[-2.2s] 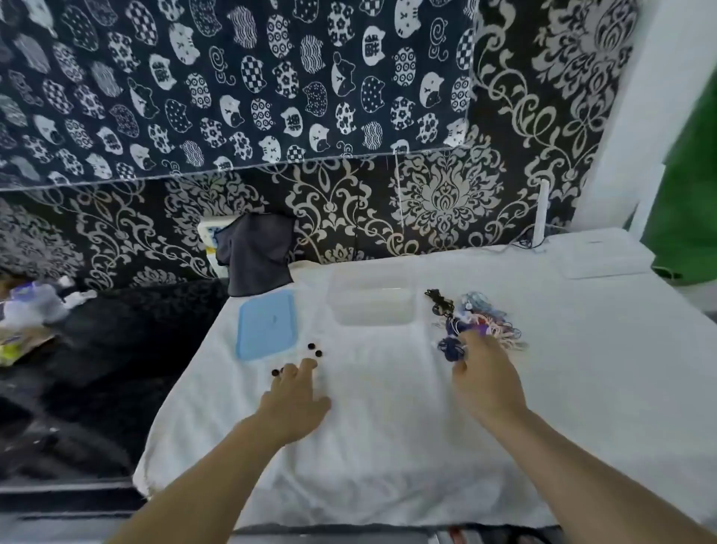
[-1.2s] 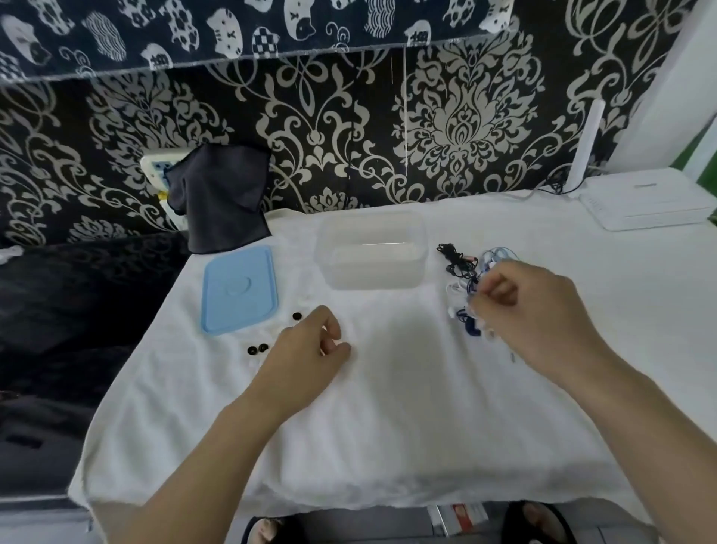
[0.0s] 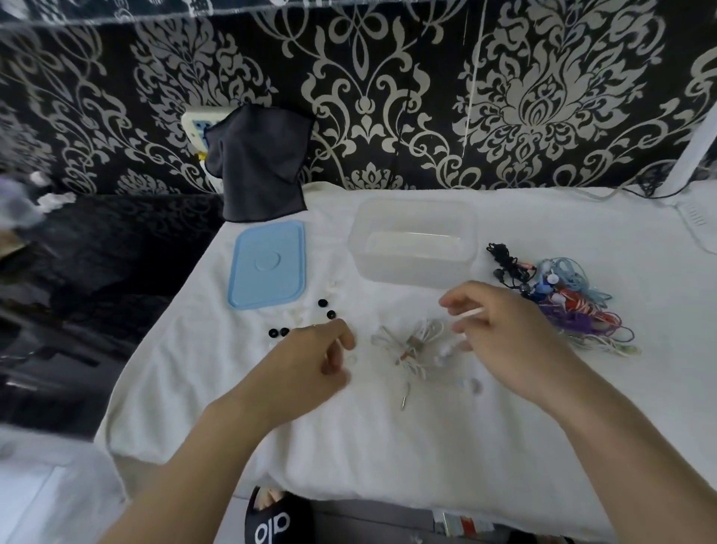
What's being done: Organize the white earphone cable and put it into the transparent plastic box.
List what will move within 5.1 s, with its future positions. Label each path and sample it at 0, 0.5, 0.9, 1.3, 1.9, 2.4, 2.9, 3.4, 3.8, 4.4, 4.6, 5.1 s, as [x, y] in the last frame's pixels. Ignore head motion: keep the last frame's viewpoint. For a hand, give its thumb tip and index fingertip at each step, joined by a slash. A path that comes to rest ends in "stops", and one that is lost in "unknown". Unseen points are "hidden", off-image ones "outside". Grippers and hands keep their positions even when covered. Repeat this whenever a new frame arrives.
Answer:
white earphones with brown tie: [401, 353] [401, 353] [401, 353] [413, 329] [424, 327] [418, 384] [414, 384] [405, 377] [395, 375] [390, 364] [389, 363] [390, 356]
white silicone ear tip: hidden hidden hidden hidden hidden hidden hidden [344, 327] [352, 319] [355, 309] [355, 306] [362, 293]
left hand: [341, 371]/[353, 352] [347, 358]/[347, 352] [387, 361]/[389, 310] [398, 322]/[395, 342] [390, 334]/[398, 336] [311, 351]/[317, 339] [335, 349]/[334, 347] [348, 332]/[344, 324] [357, 326]/[348, 319] [357, 320]/[352, 310] [353, 315]/[353, 305] [358, 300]/[361, 293]
right hand: [476, 324]/[437, 307] [448, 373]/[423, 350] [450, 362]/[438, 355] [455, 272]/[436, 292] [422, 267]/[413, 274] [386, 311]/[379, 302] [370, 337]/[362, 326] [358, 336]/[363, 321] [364, 307]/[361, 311] [360, 304]/[365, 305] [359, 302]/[364, 303] [363, 292]/[368, 296]

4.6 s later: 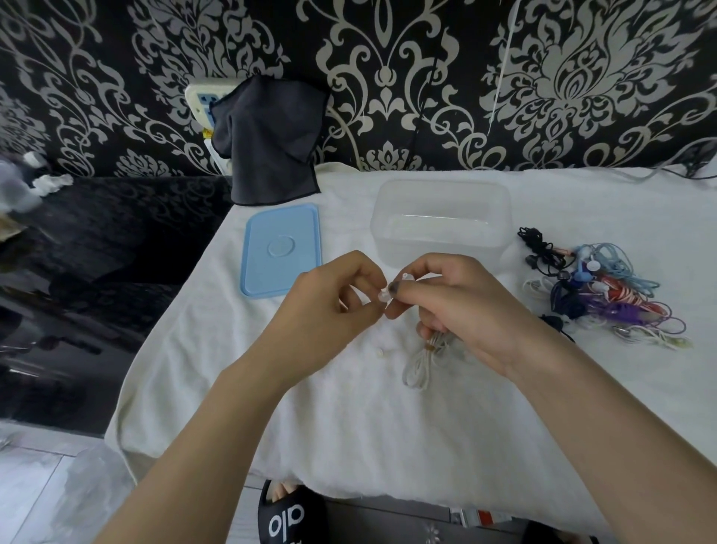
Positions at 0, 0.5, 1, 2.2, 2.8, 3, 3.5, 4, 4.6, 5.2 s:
white earphones with brown tie: [423, 358] [427, 351] [432, 346] [424, 334] [422, 333] [422, 334] [422, 331] [445, 360] [426, 334] [426, 330]
white silicone ear tip: [383, 296] [394, 281] [399, 268] [402, 254] [407, 257] [403, 251] [404, 253] [407, 277] [410, 303] [407, 304]
white silicone ear tip: [381, 353] [381, 353] [381, 353] [381, 353] [381, 353] [381, 353] [381, 353] [385, 325] [391, 287] [388, 276]
left hand: [381, 305]/[381, 295] [389, 290]/[393, 282] [396, 276]/[399, 271] [388, 259]/[398, 262] [391, 258]/[399, 266] [388, 255]/[398, 259] [388, 251]/[401, 259] [377, 365]/[386, 352] [394, 296]/[391, 289] [383, 289]/[389, 277]
right hand: [390, 291]/[393, 293] [395, 281]/[403, 285] [409, 263]/[411, 265] [409, 251]/[412, 250] [408, 250]/[411, 255] [410, 243]/[411, 253] [407, 247]/[402, 254] [423, 305]/[408, 307] [407, 277]/[401, 278] [408, 273]/[402, 271]

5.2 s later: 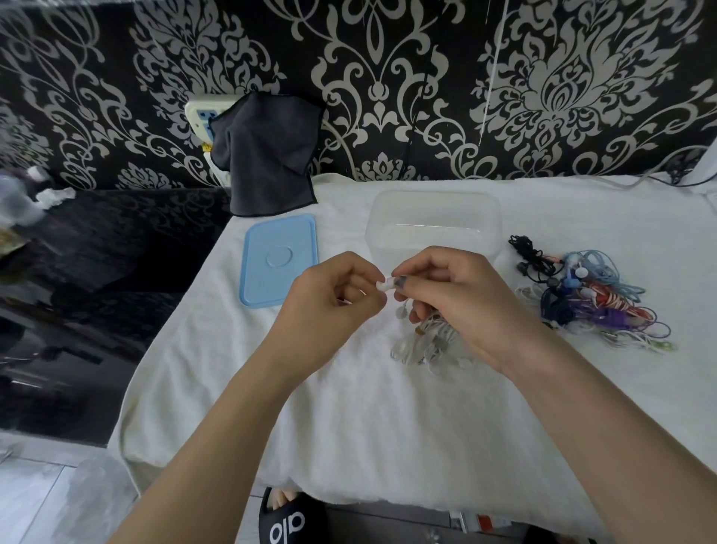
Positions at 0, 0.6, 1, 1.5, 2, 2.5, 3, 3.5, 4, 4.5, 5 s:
white earphones with brown tie: [419, 338] [413, 338] [412, 338] [406, 334] [405, 331] [406, 329] [402, 327] [399, 325] [416, 259] [420, 223] [402, 228]
white silicone ear tip: [382, 286] [384, 282] [388, 279] [390, 271] [393, 268] [393, 264] [392, 257] [391, 261] hidden hidden hidden
left hand: [377, 298]/[383, 286] [375, 290]/[383, 280] [383, 285]/[392, 277] [381, 278]/[385, 267] [380, 272]/[377, 269] [382, 266]/[377, 265] [378, 255]/[389, 263] [383, 262]/[385, 264] [358, 235]/[368, 220] [367, 244]/[374, 222] [380, 251]/[371, 221]
right hand: [402, 282]/[396, 280] [401, 280]/[397, 279] [399, 281]/[394, 278] [395, 274]/[403, 271] [396, 268]/[404, 267] [397, 265]/[397, 266] [395, 261]/[387, 258] [392, 264]/[382, 261] [422, 209]/[426, 213] [405, 208]/[404, 201] [426, 196]/[432, 209]

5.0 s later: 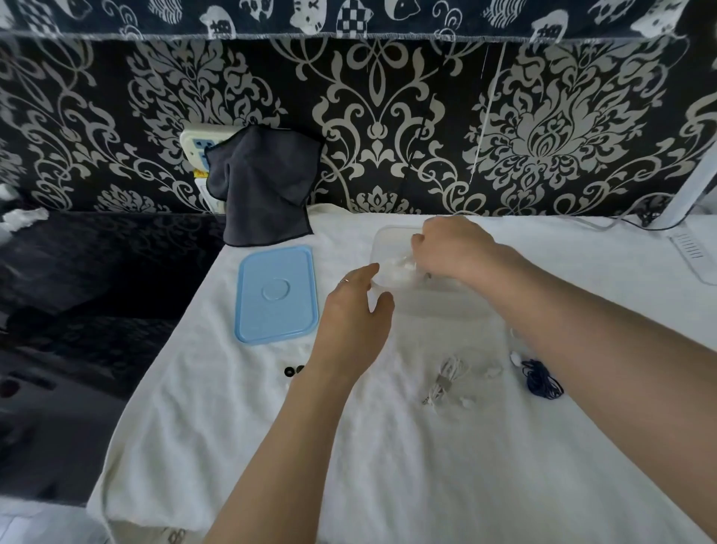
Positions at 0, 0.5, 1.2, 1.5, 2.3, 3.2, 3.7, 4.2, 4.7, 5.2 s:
white earphones with grey strap: [444, 380] [444, 380] [446, 386] [441, 391] [425, 325] [372, 369] [437, 385] [444, 385] [494, 419] [501, 426]
left hand: [384, 290]/[374, 259] [383, 292]/[374, 257] [380, 356]/[389, 352] [404, 388]/[403, 371] [413, 371]/[413, 375] [375, 327]/[365, 346] [340, 319]/[342, 305] [343, 314]/[353, 312] [404, 381]/[418, 378] [387, 353]/[383, 349]
right hand: [426, 235]/[430, 246] [395, 234]/[388, 266] [472, 384]/[435, 362] [440, 386]/[434, 371] [413, 312]/[414, 321] [372, 373]/[376, 343] [409, 332]/[400, 330] [414, 340]/[407, 339] [439, 373]/[429, 361] [442, 370]/[436, 360]

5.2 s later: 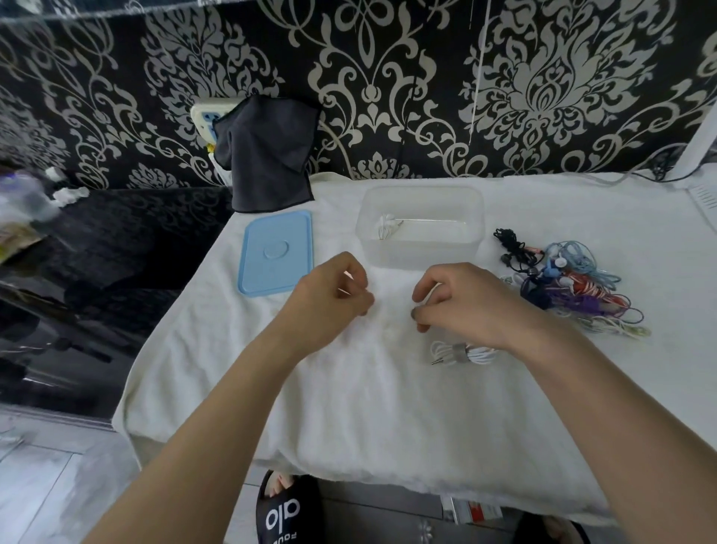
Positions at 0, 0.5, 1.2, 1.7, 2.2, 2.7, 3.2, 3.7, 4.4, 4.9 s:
white earphones with grey strap: [460, 353] [441, 345] [433, 345] [432, 344] [421, 331] [419, 327] [416, 329] [401, 318] [393, 313] [394, 324]
white silicone ear tip: hidden [378, 300] [374, 290] [375, 285] [374, 279] [379, 270] [382, 267] [383, 249] [384, 241] [388, 250]
left hand: [367, 298]/[362, 293] [375, 307]/[372, 300] [375, 298]/[370, 289] [373, 297]/[373, 284] [373, 289]/[370, 279] [373, 280]/[378, 266] [380, 280]/[381, 266] [376, 255]/[381, 247] [371, 241]/[383, 239] [379, 257]/[384, 250]
right hand: [416, 312]/[412, 302] [409, 274]/[391, 281] [397, 272]/[387, 275] [389, 270]/[383, 279] [389, 267]/[381, 272] [390, 266]/[393, 269] [393, 264]/[402, 269] [392, 250]/[399, 256] [389, 243]/[383, 249] [388, 253]/[386, 251]

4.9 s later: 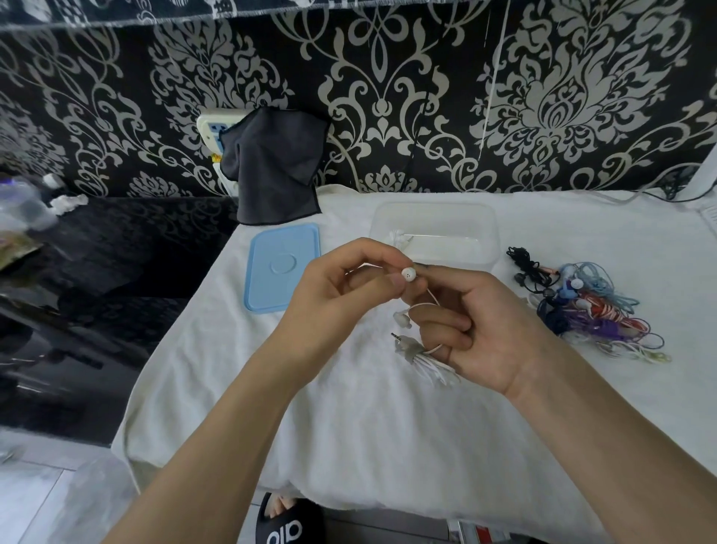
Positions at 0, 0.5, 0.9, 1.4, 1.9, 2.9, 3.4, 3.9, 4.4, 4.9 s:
left hand: [399, 282]/[404, 274] [404, 283]/[398, 272] [397, 279]/[397, 275] [395, 282]/[395, 277] [392, 285]/[398, 273] [393, 276]/[396, 273] [399, 276]/[395, 272] [397, 280]/[392, 277] [380, 279]/[401, 275] [402, 305]/[386, 294]
right hand: [408, 277]/[406, 275] [408, 277]/[409, 281] [408, 277]/[398, 274] [409, 277]/[402, 273] [409, 277]/[418, 281] [407, 274]/[413, 279] [409, 271]/[418, 277] [411, 277]/[422, 283] [413, 278]/[412, 279] [423, 272]/[411, 258]

